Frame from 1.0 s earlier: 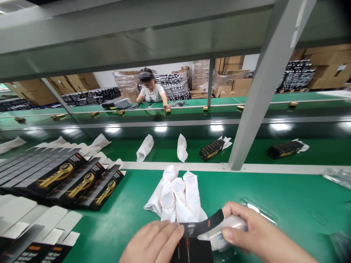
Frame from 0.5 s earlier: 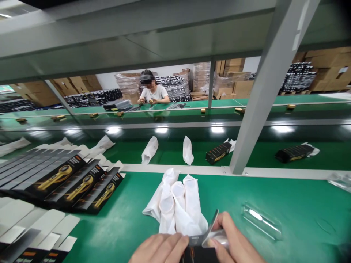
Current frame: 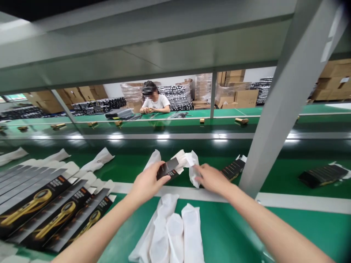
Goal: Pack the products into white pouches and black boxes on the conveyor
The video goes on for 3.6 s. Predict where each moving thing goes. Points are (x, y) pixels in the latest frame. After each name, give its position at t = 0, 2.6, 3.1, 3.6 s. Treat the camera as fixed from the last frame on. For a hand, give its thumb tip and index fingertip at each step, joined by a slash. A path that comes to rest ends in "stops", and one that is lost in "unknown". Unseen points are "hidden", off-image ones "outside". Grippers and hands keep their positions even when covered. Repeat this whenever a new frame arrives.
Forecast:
black product box: (170, 168) (203, 178) stops
black product box: hidden (142, 221) outside (171, 262)
product in white pouch with clear tray: hidden (206, 236) outside outside
product in white pouch: (193, 168) (180, 174) stops
left hand: (169, 177)/(167, 166) (135, 240)/(132, 219) outside (163, 250)/(162, 221)
right hand: (196, 174)/(195, 166) (206, 235)/(198, 217) outside outside/(195, 227)

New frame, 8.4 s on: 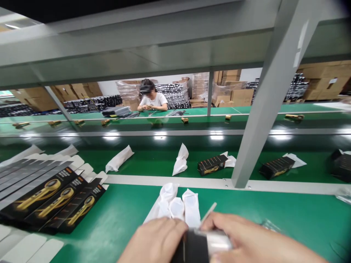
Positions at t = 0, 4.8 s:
black product box: (192, 247) (196, 162)
right hand: (216, 253)/(200, 225) (200, 256)/(183, 233)

